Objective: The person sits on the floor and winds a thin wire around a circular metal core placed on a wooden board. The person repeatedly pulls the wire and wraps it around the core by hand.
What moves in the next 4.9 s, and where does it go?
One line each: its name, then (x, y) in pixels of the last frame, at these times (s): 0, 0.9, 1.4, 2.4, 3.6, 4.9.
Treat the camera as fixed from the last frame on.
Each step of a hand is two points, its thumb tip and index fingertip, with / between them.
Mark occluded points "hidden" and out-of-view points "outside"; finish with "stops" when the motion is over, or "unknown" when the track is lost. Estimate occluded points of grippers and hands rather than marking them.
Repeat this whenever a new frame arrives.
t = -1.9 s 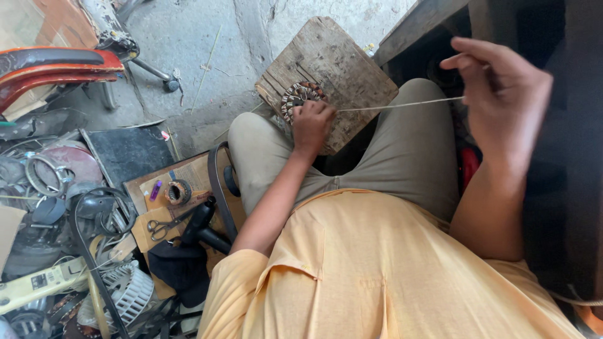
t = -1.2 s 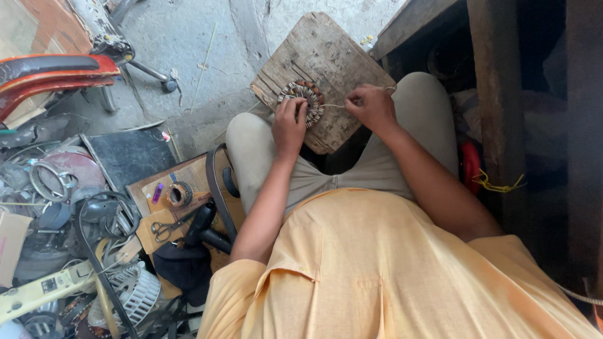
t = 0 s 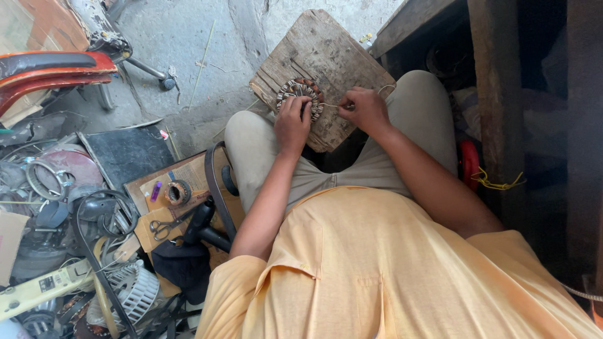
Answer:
thin white winding cord with wire tip: (332, 105) (334, 105) (332, 104) (329, 104) (326, 101) (257, 151)
left hand: (310, 103)/(308, 101) (310, 104)/(308, 100) (311, 103)/(309, 100) (310, 103)/(308, 100) (313, 97)/(312, 89) (131, 195)/(129, 199)
right hand: (340, 108)/(342, 104) (343, 104)/(344, 100) (340, 105)/(339, 100) (336, 103)/(337, 101) (330, 103)/(336, 104) (326, 104)/(319, 95)

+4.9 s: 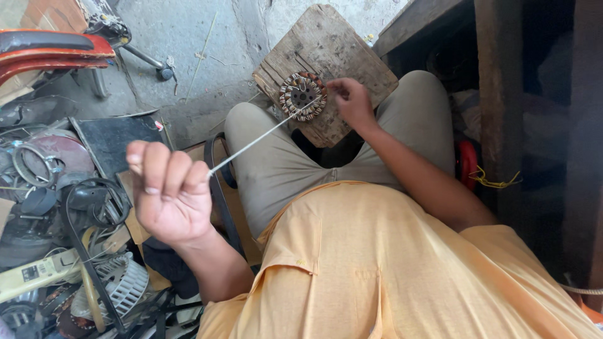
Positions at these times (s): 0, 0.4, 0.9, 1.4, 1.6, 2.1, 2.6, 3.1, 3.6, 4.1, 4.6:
thin white winding cord with wire tip: (262, 137) (258, 148) (364, 93) (339, 98) (331, 95) (330, 95) (336, 101) (334, 100) (335, 99) (340, 101) (341, 100)
left hand: (140, 168)/(138, 172) (173, 155)/(161, 152) (318, 83)/(318, 84) (328, 93)/(323, 92) (322, 90)/(318, 89) (323, 93)/(317, 92) (318, 89)/(315, 87) (317, 93)/(314, 87) (318, 92)/(314, 87) (318, 92)/(315, 88) (334, 111)/(304, 68)
right hand: (329, 96)/(323, 87) (288, 154)/(280, 140) (400, 59)/(402, 57) (352, 87)/(352, 72) (334, 95)/(335, 90) (333, 97)/(333, 93) (341, 93)/(342, 91) (339, 94)/(342, 90) (338, 93)/(338, 88) (339, 90)/(339, 85) (343, 94)/(343, 86)

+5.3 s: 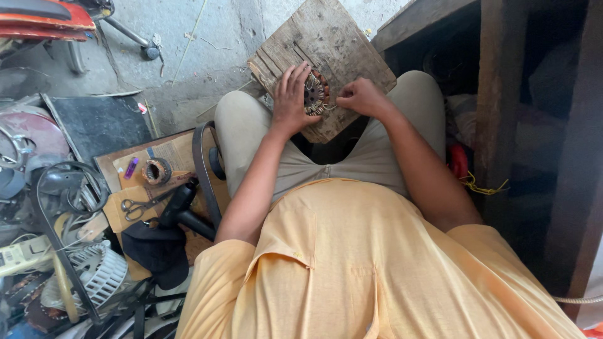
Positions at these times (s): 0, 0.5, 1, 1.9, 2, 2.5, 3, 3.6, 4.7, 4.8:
thin white winding cord with wire tip: (332, 105) (332, 107) (334, 108) (330, 104) (329, 103) (327, 103) (330, 104) (265, 108) (356, 108) (356, 107)
left hand: (320, 119)/(308, 67) (320, 118)/(307, 68) (320, 119)/(307, 69) (326, 110)/(310, 71) (318, 98)/(316, 81) (319, 98)/(321, 94) (311, 89)/(312, 86) (160, 96)/(157, 97) (320, 75)/(321, 73) (329, 79)/(329, 78)
right hand: (340, 102)/(343, 99) (340, 101)/(344, 100) (340, 100)/(343, 100) (335, 100)/(338, 95) (334, 100)/(337, 95) (332, 103)/(335, 97) (335, 95)/(333, 95) (341, 99)/(333, 94) (379, 85)/(380, 78) (381, 88)/(382, 82)

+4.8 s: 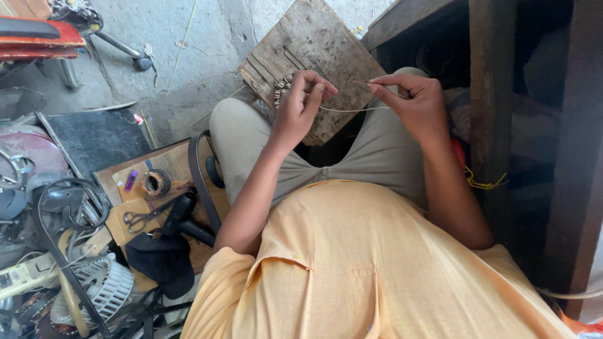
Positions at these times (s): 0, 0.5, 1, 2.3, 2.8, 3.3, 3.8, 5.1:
thin white winding cord with wire tip: (351, 110) (330, 113) (326, 111) (337, 120) (337, 120) stops
left hand: (322, 84)/(322, 83) (326, 98)/(324, 94) (309, 98)/(303, 98) (314, 103)/(311, 98) stops
right hand: (375, 90)/(376, 83) (332, 107)/(332, 97) (329, 106)/(332, 102) (343, 99)/(343, 105) (344, 100)/(345, 105) (344, 99)/(341, 105) (337, 103)/(336, 105) (336, 104)/(335, 103)

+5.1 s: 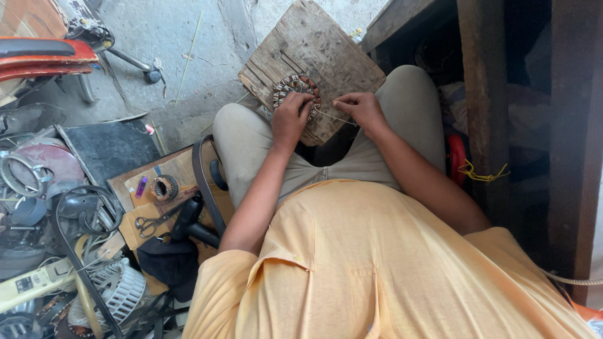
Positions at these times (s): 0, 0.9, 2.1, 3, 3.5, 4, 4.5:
thin white winding cord with wire tip: (334, 117) (331, 115) (249, 124) (317, 97) (345, 113) (340, 113) (338, 113)
left hand: (311, 103)/(311, 97) (313, 103)/(312, 99) (130, 139)/(123, 142) (272, 93)/(271, 88) (318, 104)/(315, 99) (313, 101)/(312, 97) (320, 104)/(318, 99)
right hand: (335, 105)/(335, 103) (334, 105)/(334, 102) (322, 103)/(324, 99) (331, 97)/(332, 86) (369, 92)/(371, 91) (351, 97)/(351, 98) (346, 99)/(346, 99)

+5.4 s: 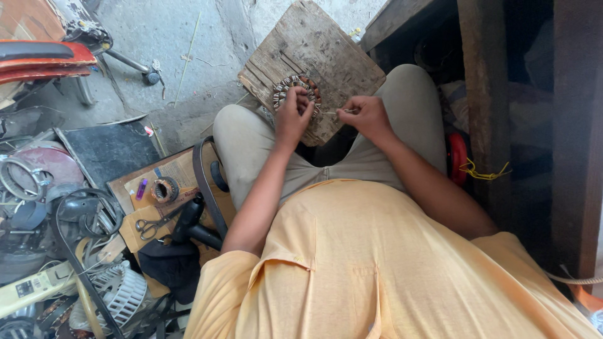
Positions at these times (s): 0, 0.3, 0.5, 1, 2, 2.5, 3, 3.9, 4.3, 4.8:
thin white winding cord with wire tip: (329, 113) (334, 113) (336, 113) (336, 113) (330, 112) (284, 97) (262, 108) (269, 128) (299, 115) (359, 117)
left hand: (312, 103)/(302, 92) (308, 98)/(301, 93) (309, 98)/(303, 94) (309, 98)/(303, 94) (309, 101)/(306, 99) (228, 84)/(228, 87) (168, 113)/(156, 105) (198, 140)/(180, 130) (270, 114)/(268, 108) (313, 93)/(311, 90)
right hand: (339, 113)/(346, 114) (346, 102)/(351, 109) (347, 102)/(351, 109) (343, 100)/(345, 106) (338, 100)/(337, 98) (320, 99)/(317, 83) (333, 97)/(325, 97) (312, 126)/(303, 101) (316, 119)/(317, 109) (383, 100)/(383, 97)

